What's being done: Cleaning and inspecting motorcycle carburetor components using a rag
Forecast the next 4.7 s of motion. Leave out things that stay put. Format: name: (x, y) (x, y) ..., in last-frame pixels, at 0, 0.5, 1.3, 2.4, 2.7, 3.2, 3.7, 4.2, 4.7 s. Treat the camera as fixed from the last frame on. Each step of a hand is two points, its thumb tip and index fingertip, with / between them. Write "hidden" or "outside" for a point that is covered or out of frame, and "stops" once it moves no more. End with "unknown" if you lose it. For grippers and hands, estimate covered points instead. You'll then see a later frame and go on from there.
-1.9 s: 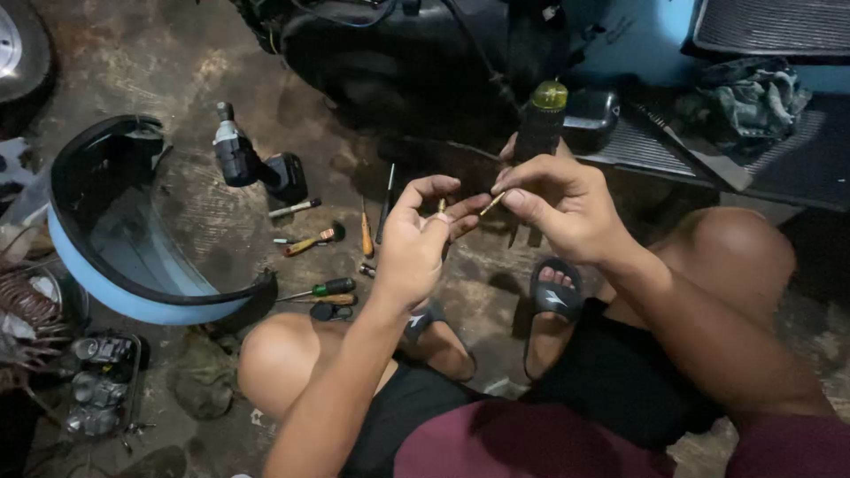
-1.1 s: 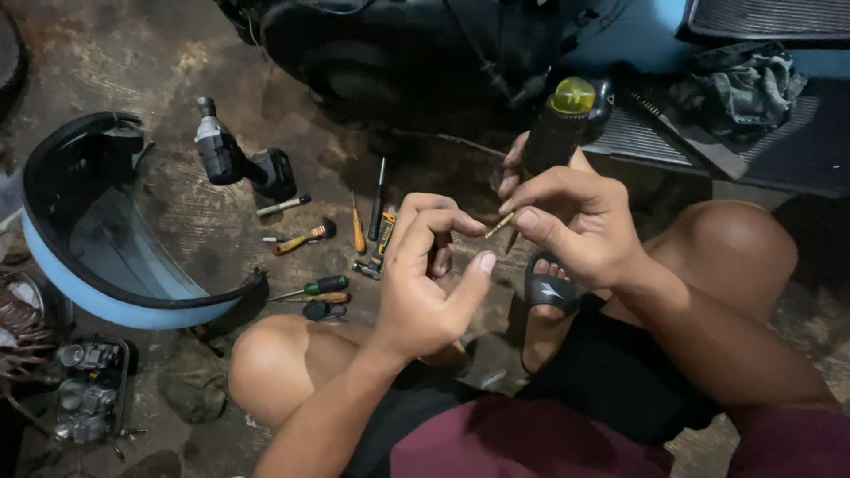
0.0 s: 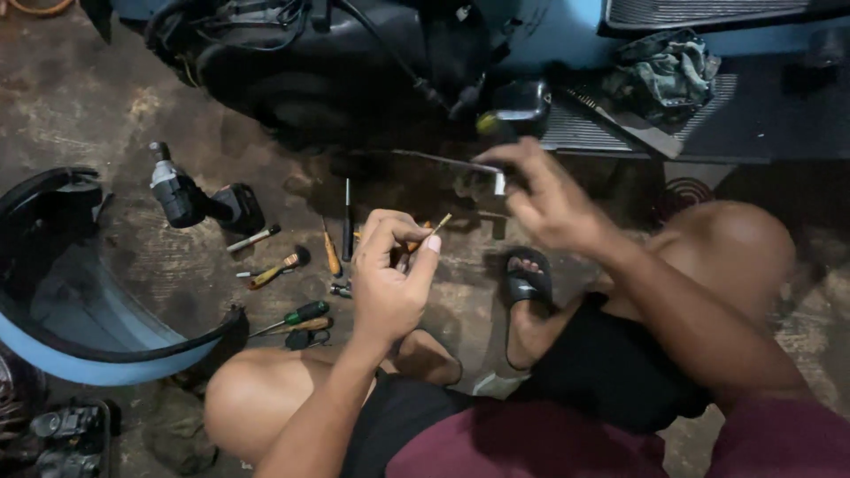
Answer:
yellow and black screwdriver: (502, 138) (608, 116) (578, 151) stops
blue patterned rag: (663, 74) (663, 74) (663, 74) (455, 209) (434, 235) (435, 256) (451, 252) (430, 247) (428, 251)
long brass jet tube: (437, 227) (466, 228) (485, 221) hidden hidden hidden hidden hidden (366, 240)
left hand: (434, 242)/(428, 241) (457, 245)/(452, 244) (473, 237)/(469, 236) (439, 242)/(428, 246) (403, 252)/(402, 255) (388, 246)/(403, 228) (420, 250)/(417, 216) (398, 248)/(390, 213) (366, 243)/(358, 231)
right hand: (515, 192)/(491, 162) (621, 138)/(616, 93) (604, 151)/(617, 100) (464, 246)/(435, 202) (415, 267)/(441, 244) (423, 239)/(439, 253) (451, 226)/(433, 217) (430, 226)/(402, 212) (417, 217)/(388, 202)

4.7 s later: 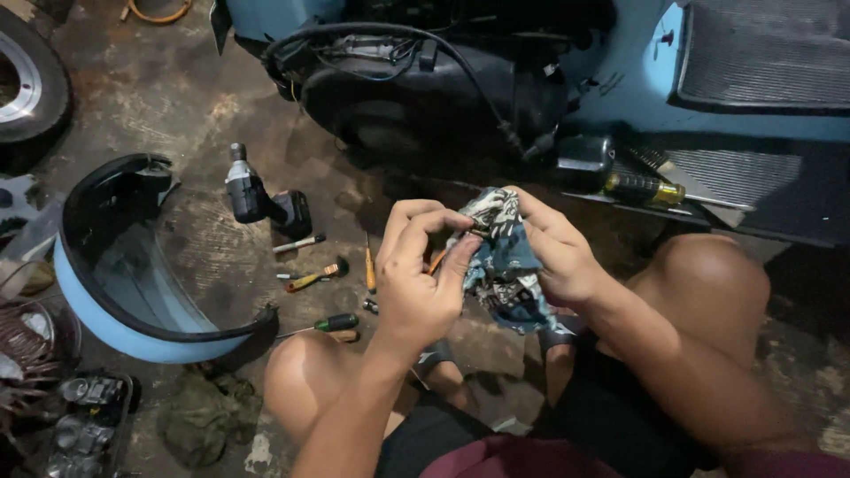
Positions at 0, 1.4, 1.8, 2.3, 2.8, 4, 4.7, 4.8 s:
blue patterned rag: (505, 259) (500, 264) (506, 274) (499, 269) (498, 239) (491, 266) (484, 257) (488, 256)
long brass jet tube: (475, 231) (492, 242) (492, 253) (476, 249) (461, 245) (481, 261) (474, 248) (472, 248)
left hand: (475, 234)/(469, 222) (449, 250)/(464, 229) (489, 265)/(486, 249) (485, 275)/(486, 263) (458, 251)/(455, 239) (471, 265)/(473, 263) (469, 256)/(469, 259) (471, 255)/(469, 255)
right hand: (510, 222)/(481, 206) (524, 256)/(504, 244) (521, 259)/(494, 252) (494, 268)/(493, 257) (517, 233)/(500, 214) (506, 258)/(489, 249) (481, 256)/(476, 245) (479, 250)/(482, 245)

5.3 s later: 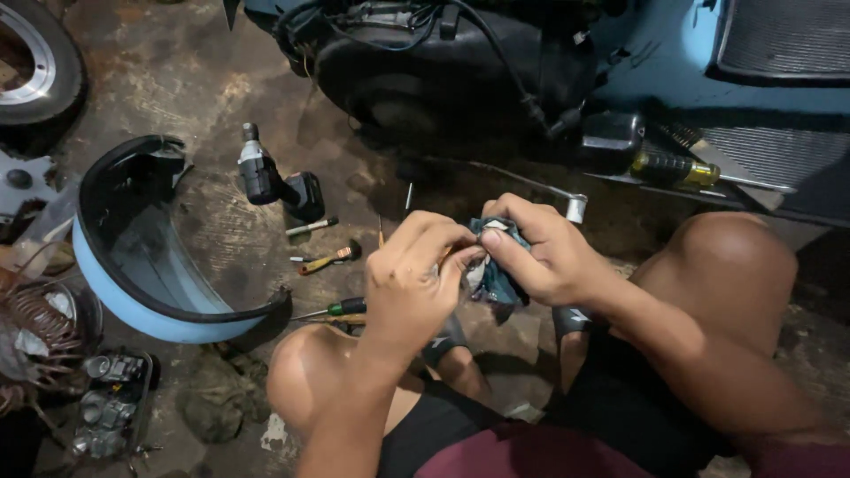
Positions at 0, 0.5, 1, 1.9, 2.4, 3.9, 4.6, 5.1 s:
blue patterned rag: (495, 266) (500, 261) (491, 262) (531, 274) (532, 274) (510, 251) (492, 252) (503, 275)
left hand: (482, 241)/(472, 241) (482, 238)/(485, 238) (468, 241)/(466, 235) (473, 254)/(468, 252) (491, 271)/(482, 255) (471, 240)/(476, 249) (461, 227)/(466, 255) (484, 235)/(474, 252)
right hand: (493, 238)/(490, 241) (495, 240)/(492, 241) (488, 245)/(474, 232) (508, 268)/(501, 248) (513, 265)/(509, 251) (499, 242)/(491, 230) (484, 242)/(481, 230) (498, 233)/(487, 247)

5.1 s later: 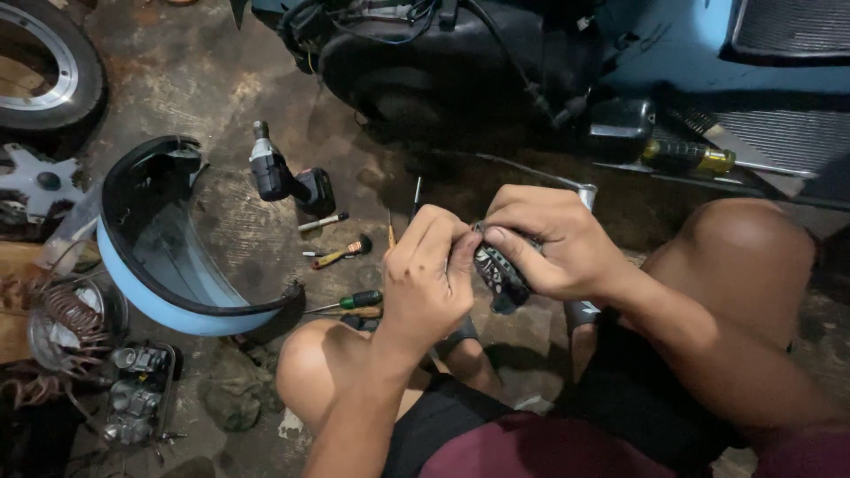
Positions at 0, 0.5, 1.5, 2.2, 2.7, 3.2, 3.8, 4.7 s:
blue patterned rag: (499, 270) (515, 226) (488, 252) (460, 213) (493, 171) (452, 229) (448, 243) (453, 222)
long brass jet tube: hidden (485, 233) (465, 204) (454, 200) (509, 116) (451, 197) (472, 180) (505, 152)
left hand: (478, 230)/(470, 247) (471, 231)/(474, 232) (451, 205)/(466, 204) (431, 191)/(447, 203) (426, 196)/(439, 206) (407, 207)/(424, 206) (415, 206)/(408, 207) (430, 203)/(433, 179)
right hand: (493, 227)/(484, 241) (529, 177)/(511, 190) (464, 243)/(468, 231) (495, 177)/(488, 164) (536, 114)/(538, 102) (465, 200)/(465, 191) (467, 224)/(456, 205) (516, 185)/(508, 170)

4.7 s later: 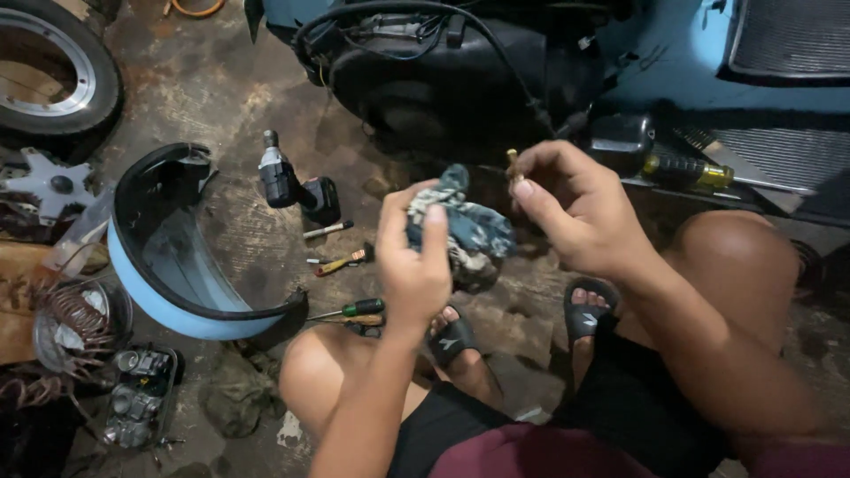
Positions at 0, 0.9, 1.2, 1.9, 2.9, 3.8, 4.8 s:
blue patterned rag: (461, 228) (475, 251) (475, 239) (464, 249) (467, 239) (475, 262) (458, 262)
long brass jet tube: (513, 162) hidden hidden (483, 212) (503, 204) (483, 234) (487, 240)
left hand: (439, 209)/(442, 186) (484, 232)/(479, 220) (476, 216)/(477, 216) (394, 208)/(432, 214) (424, 234)/(446, 211) (466, 228)/(471, 235) (462, 250)/(457, 233)
right hand: (523, 194)/(515, 180) (502, 232)/(490, 246) (491, 226)/(488, 227) (495, 219)/(493, 213) (509, 211)/(498, 198) (497, 230)/(484, 232) (491, 249)/(478, 222)

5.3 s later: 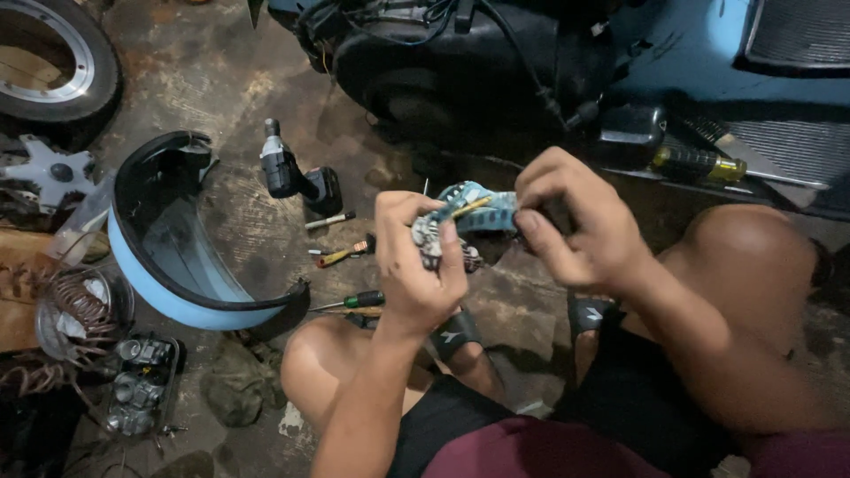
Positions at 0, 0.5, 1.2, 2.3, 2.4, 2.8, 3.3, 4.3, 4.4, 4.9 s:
blue patterned rag: (462, 223) (471, 247) (465, 245) (478, 256) (471, 249) (481, 255) (475, 250) (474, 225) (472, 231) (479, 251)
long brass jet tube: (470, 207) hidden hidden hidden hidden hidden hidden (464, 210) (461, 207) (456, 232)
left hand: (447, 224)/(441, 211) (472, 225)/(466, 218) (449, 215)/(453, 216) (480, 225)/(479, 223) (467, 215)/(472, 220) (457, 209)/(467, 229) (466, 218)/(469, 235) (436, 214)/(440, 221) (426, 211)/(438, 218) (414, 228)/(439, 235)
right hand: (526, 217)/(520, 207) (491, 233)/(480, 215) (482, 231)/(468, 211) (500, 219)/(491, 238) (486, 225)/(485, 222) (480, 220)/(481, 216) (485, 228)/(486, 237) (528, 204)/(514, 202) (531, 233)/(507, 227) (516, 241)/(510, 228)

